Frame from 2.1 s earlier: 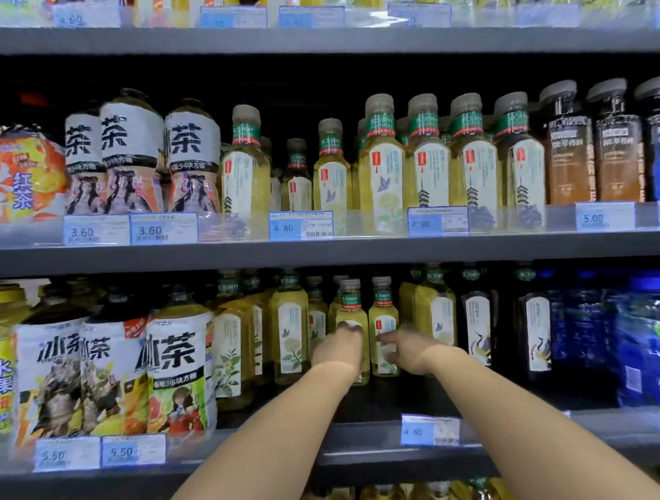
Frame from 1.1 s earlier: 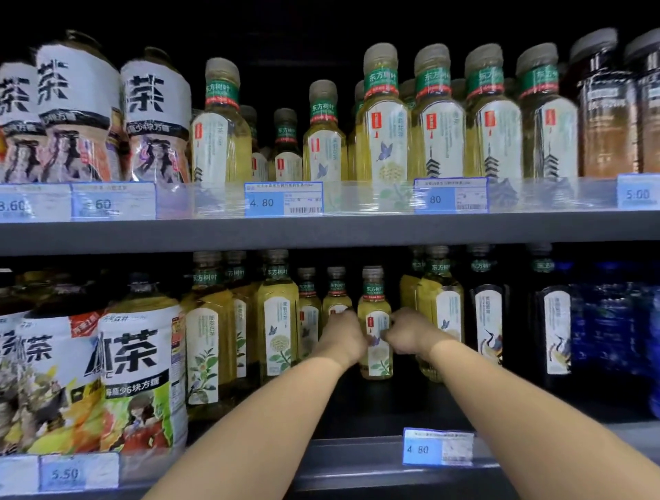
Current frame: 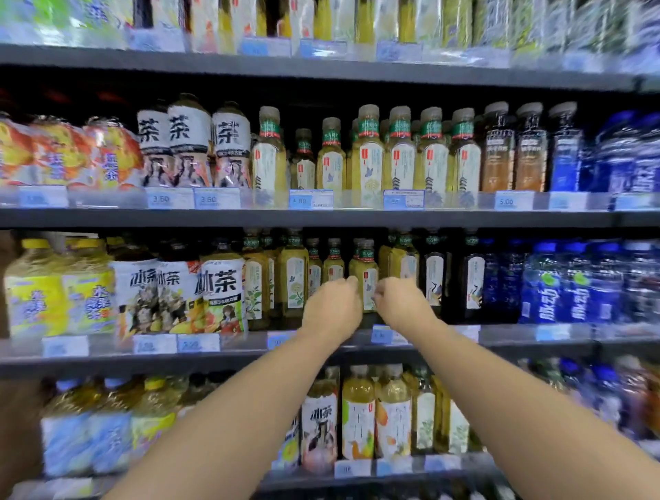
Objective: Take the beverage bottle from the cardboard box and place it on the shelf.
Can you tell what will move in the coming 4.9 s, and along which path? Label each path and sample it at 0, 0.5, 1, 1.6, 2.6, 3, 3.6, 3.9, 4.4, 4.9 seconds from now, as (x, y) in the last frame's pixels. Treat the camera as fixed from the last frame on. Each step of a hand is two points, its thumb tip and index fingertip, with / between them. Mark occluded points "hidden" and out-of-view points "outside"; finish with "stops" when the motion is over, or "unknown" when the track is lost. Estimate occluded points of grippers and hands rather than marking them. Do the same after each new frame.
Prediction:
small yellow tea bottle: hidden outside outside outside outside outside (318, 289) (320, 281) stops
small yellow tea bottle: hidden outside outside outside outside (389, 461) (370, 289) (351, 283) stops
left hand: (355, 292)/(355, 293) outside outside outside outside (377, 458)/(346, 454) (342, 287)/(317, 291) (339, 289)/(313, 284) (323, 300)/(303, 282) (324, 308)/(325, 302)
right hand: (381, 295)/(379, 302) outside outside outside outside (365, 468)/(398, 459) (358, 287)/(380, 286) (341, 289)/(355, 289) (355, 301)/(366, 300) (350, 301)/(349, 306)

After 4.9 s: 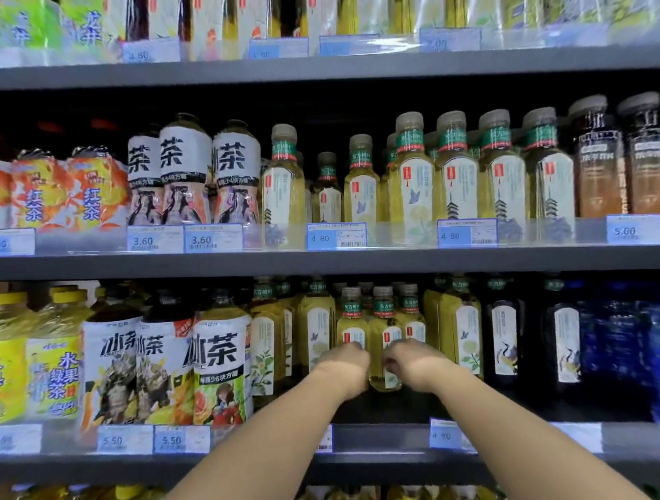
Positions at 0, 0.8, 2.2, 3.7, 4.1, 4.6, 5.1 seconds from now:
left hand: (356, 373)/(357, 364) (349, 368)/(353, 351) (352, 363)/(359, 341) outside outside outside outside
right hand: (391, 363)/(389, 371) (394, 345)/(388, 341) (394, 341)/(418, 339) outside outside outside outside

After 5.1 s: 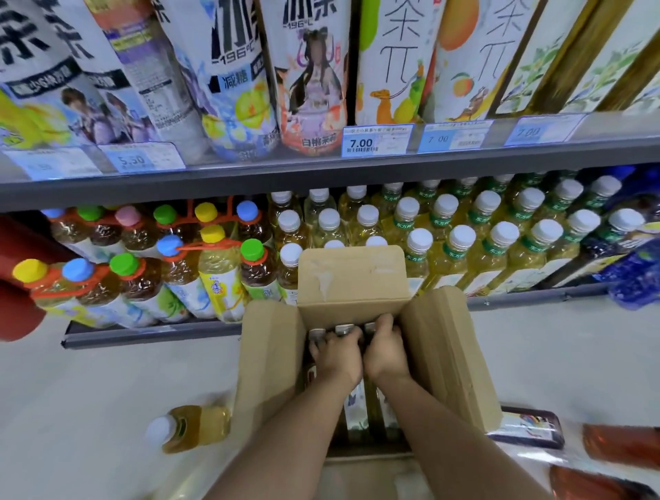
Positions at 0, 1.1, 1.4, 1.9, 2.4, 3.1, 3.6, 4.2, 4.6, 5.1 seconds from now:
small yellow tea bottle: (352, 381) hidden hidden hidden hidden hidden outside hidden hidden hidden
small yellow tea bottle: (384, 379) outside hidden hidden hidden hidden outside hidden hidden hidden
right hand: (374, 318)/(370, 329) (574, 98)/outside unknown

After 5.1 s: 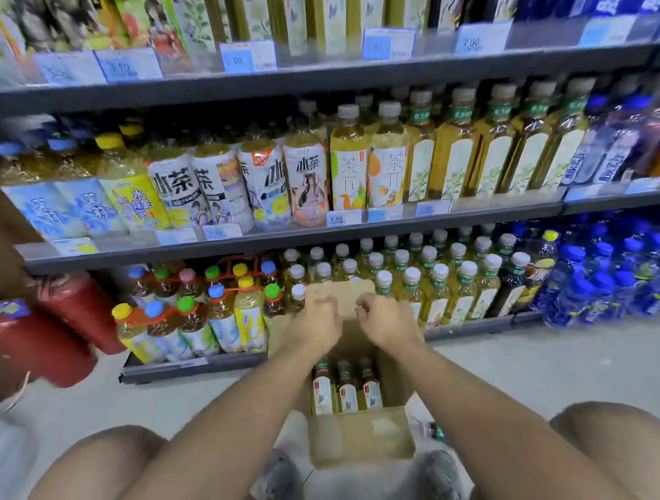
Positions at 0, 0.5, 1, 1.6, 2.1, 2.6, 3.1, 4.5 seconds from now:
small yellow tea bottle: (323, 390) (323, 390) (323, 389) (324, 390) (327, 385) (317, 349) (299, 300) (290, 181)
small yellow tea bottle: (348, 392) (348, 392) (348, 392) (348, 392) (348, 392) (347, 395) (347, 398) (369, 213)
left hand: (334, 313)/(334, 315) (309, 351)/(308, 336) (308, 357)/(308, 342) (309, 360)/(307, 337) (310, 358)/(309, 339) (329, 325)/(320, 327) (302, 273)/(295, 277) (324, 124)/(301, 116)
right hand: (360, 305)/(356, 307) (327, 376)/(334, 373) (312, 391)/(336, 387) (319, 390)/(327, 389) (311, 391)/(330, 381) (310, 376)/(318, 333) (338, 378)/(343, 376) (349, 182)/(369, 177)

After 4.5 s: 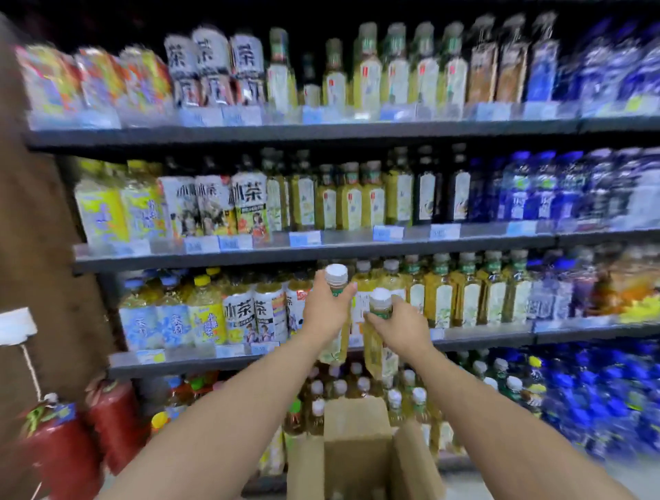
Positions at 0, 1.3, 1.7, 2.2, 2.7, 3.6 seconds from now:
small yellow tea bottle: (334, 314) (336, 194) (334, 198) (331, 195) (329, 191) (331, 186)
small yellow tea bottle: (381, 334) (360, 191) (358, 194) (353, 193) (352, 193) (378, 185)
left hand: (354, 282)/(340, 276) (345, 190)/(329, 180) (347, 214)/(330, 213) (330, 211)/(321, 211) (333, 212)/(338, 208) (337, 205)/(341, 214)
right hand: (367, 313)/(380, 310) (355, 203)/(375, 185) (349, 213)/(371, 198) (345, 213)/(360, 208) (340, 205)/(364, 197) (378, 188)/(386, 195)

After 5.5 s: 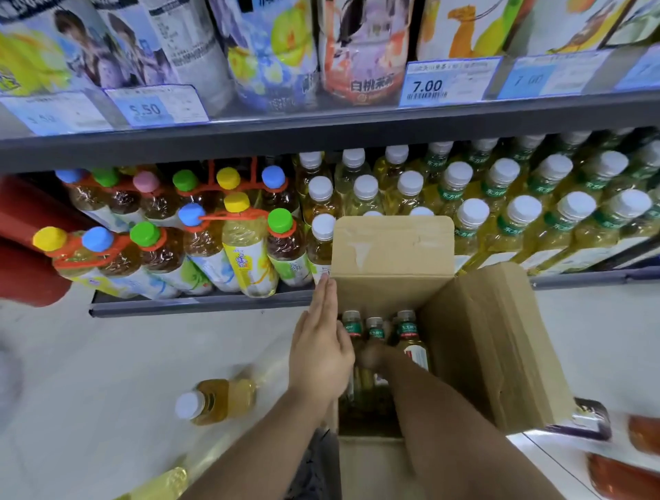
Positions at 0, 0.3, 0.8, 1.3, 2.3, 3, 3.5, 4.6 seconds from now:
small yellow tea bottle: (355, 361) (360, 360) (372, 367) (370, 374) (376, 389) hidden hidden hidden
small yellow tea bottle: (412, 353) (412, 353) (412, 353) (412, 366) (478, 360) hidden hidden hidden
left hand: (338, 324)/(330, 276) (338, 319)/(329, 278) (395, 362)/(371, 321) (386, 361)/(363, 333) (418, 356)/(380, 371) unknown
right hand: (336, 362)/(348, 348) (342, 370)/(352, 349) (374, 386)/(379, 340) (397, 317)/(403, 313) (452, 323)/(466, 299) unknown

